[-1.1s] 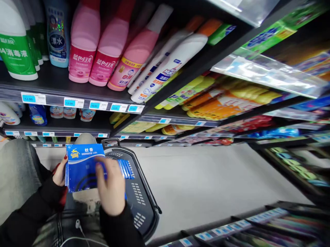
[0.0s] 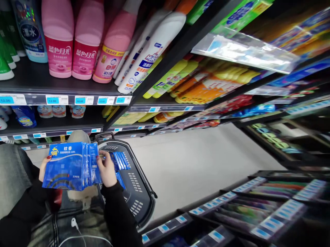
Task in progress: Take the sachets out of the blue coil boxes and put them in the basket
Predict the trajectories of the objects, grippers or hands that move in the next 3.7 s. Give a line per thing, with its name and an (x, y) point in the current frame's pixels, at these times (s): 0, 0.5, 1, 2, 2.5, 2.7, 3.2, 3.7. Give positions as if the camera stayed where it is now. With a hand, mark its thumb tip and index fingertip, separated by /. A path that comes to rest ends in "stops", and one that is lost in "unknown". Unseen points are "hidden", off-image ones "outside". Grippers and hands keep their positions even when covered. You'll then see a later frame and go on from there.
stack of blue mosquito coil boxes: (71, 165) (76, 167) (75, 170) (65, 172) (69, 169) (71, 168) (76, 164) (71, 169)
blue mosquito coil box: hidden hidden (78, 169) (103, 162) (104, 162) (106, 159) (114, 155) hidden
blue mosquito coil box: hidden hidden hidden hidden hidden hidden (75, 164) (99, 153)
left hand: (55, 158)/(64, 154) (65, 162)/(72, 158) (61, 156)/(68, 153) (55, 155)/(53, 154) unknown
right hand: (97, 156)/(97, 154) (80, 166)/(89, 154) (87, 162)/(87, 145) (101, 169)/(103, 168) (103, 168)/(105, 170) (104, 162)/(105, 164) (87, 150)/(90, 140) (109, 146)/(113, 146)

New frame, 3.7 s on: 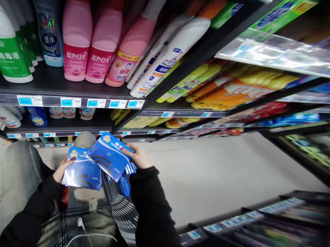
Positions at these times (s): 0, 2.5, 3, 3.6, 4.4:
blue mosquito coil box: (109, 156) (106, 168) (108, 165) (111, 160) (108, 162)
left hand: (77, 158)/(76, 153) (80, 156)/(70, 156) (76, 159)/(71, 156) (81, 155)/(81, 155) (78, 153)/(79, 153)
right hand: (120, 150)/(124, 149) (104, 171)/(108, 169) unknown

